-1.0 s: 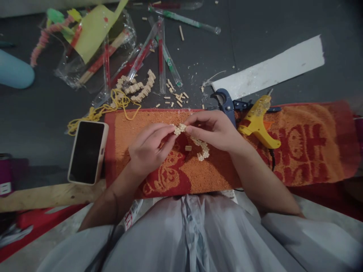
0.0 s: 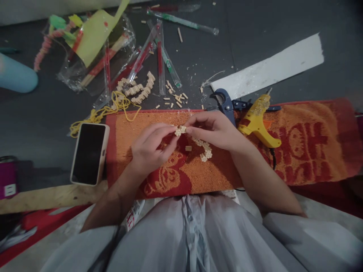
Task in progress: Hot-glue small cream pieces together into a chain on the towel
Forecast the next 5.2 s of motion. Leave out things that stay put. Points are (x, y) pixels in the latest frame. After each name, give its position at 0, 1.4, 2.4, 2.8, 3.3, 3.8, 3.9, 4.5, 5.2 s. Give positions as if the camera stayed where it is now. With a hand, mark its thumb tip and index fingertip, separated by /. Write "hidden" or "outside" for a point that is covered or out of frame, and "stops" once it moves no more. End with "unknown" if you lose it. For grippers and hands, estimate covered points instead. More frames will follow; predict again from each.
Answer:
chain of glued cream pieces: (197, 141) (180, 137) (194, 133) (194, 134) (194, 132) (190, 128) stops
left hand: (175, 134)/(177, 129) (179, 144)/(181, 135) (177, 140)/(178, 132) (176, 140)/(178, 132) (176, 140)/(177, 134) (175, 139)/(175, 133) (176, 140)/(175, 133) (176, 139)/(174, 133) (174, 139)/(178, 127)
right hand: (183, 131)/(187, 134) (183, 131)/(186, 132) (211, 147)/(210, 134) (210, 144)/(207, 134) (210, 141)/(207, 131) (209, 134)/(202, 125) stops

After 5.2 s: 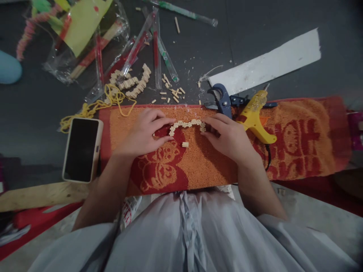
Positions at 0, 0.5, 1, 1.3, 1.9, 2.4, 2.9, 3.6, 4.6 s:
small cream piece: (185, 144) (185, 144) (186, 145) (186, 146) (186, 147) (180, 158) stops
left hand: (171, 135)/(175, 123) (171, 137)/(176, 121) (162, 122)/(169, 118) (161, 122)/(162, 125) (168, 133)/(165, 139) (169, 134)/(167, 135) (164, 129)/(163, 131) (165, 129)/(166, 130) (172, 147)/(177, 135)
right hand: (206, 131)/(198, 122) (207, 132)/(203, 119) (170, 138)/(179, 136) (172, 136)/(179, 138) (188, 150)/(188, 149) (191, 141)/(191, 142) (184, 132)/(183, 137) (188, 161)/(184, 162) (201, 163)/(205, 170)

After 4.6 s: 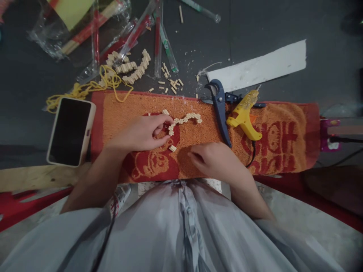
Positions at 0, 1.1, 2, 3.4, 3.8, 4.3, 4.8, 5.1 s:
small cream piece: hidden (173, 132) (173, 133) (174, 132) (174, 133) (175, 134) (175, 142) (175, 142)
left hand: (166, 137)/(172, 126) (173, 126)/(162, 139) (172, 127)/(163, 136) (172, 128)/(164, 136) (173, 126)/(163, 137) stops
right hand: (192, 155)/(195, 161) (171, 135)/(174, 136) (174, 135)/(173, 138) (174, 135)/(175, 136) (175, 134)/(174, 136) (177, 136)/(175, 136) (176, 133)/(178, 130) (175, 130)/(175, 131)

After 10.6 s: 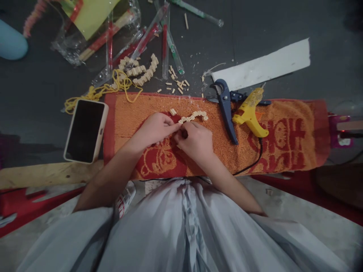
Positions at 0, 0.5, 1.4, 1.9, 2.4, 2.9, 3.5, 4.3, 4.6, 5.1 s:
right hand: (180, 132)/(181, 133) (179, 132)/(180, 135) (181, 130)/(181, 132) (182, 130)/(181, 133) (182, 132)/(181, 135) (184, 133)/(184, 137) (181, 130)/(182, 132) (211, 126)/(207, 130) (218, 133)/(213, 136) (191, 134)/(184, 123)

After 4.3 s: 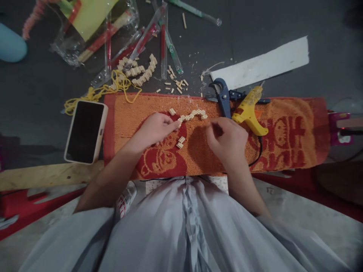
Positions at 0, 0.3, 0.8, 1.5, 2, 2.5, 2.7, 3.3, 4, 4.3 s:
chain of glued cream pieces: (192, 115) (192, 115) (192, 113) (189, 103) (188, 100) (193, 111) (193, 112) (191, 110) (193, 118) (193, 118)
left hand: (180, 124)/(172, 133) (181, 123)/(173, 131) (178, 121)/(172, 130) (174, 116)/(169, 125) (173, 113)/(167, 121) (179, 119)/(171, 127) (180, 119)/(172, 128) (174, 116)/(172, 127) (175, 123)/(177, 120) (174, 124)/(176, 121)
right hand: (210, 125)/(206, 129) (217, 132)/(213, 135) (191, 133)/(183, 123) (177, 128)/(178, 130) (198, 129)/(197, 137) (215, 136)/(215, 137) (217, 132)/(221, 143) (206, 120)/(205, 105) (208, 126)/(206, 120) (208, 125)/(205, 116)

